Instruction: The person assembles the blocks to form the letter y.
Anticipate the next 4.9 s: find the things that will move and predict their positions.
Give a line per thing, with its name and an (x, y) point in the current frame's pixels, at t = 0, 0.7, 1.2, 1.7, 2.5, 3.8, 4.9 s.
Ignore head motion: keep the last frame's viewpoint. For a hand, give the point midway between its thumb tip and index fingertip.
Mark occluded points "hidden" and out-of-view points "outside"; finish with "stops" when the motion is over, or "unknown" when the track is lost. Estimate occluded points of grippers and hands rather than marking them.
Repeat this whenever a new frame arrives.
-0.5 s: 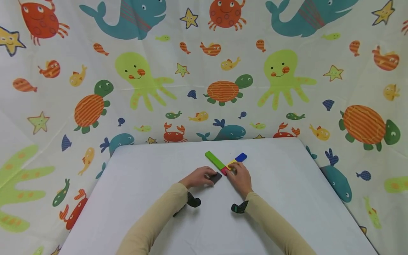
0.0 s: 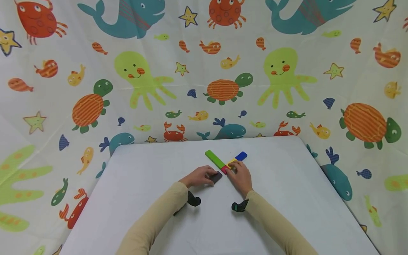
dark gray rectangular block: (178, 210) hidden hidden hidden hidden (185, 203) (195, 197)
left hand: (213, 179) (214, 178) (214, 177) (215, 177) (214, 177) (189, 203) (190, 199)

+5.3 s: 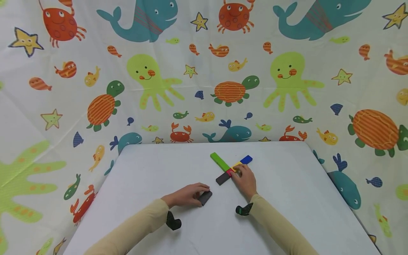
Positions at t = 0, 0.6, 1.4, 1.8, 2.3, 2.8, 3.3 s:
dark gray rectangular block: (205, 198) (209, 188) (212, 185) stops
left hand: (203, 200) (206, 188) (208, 188) stops

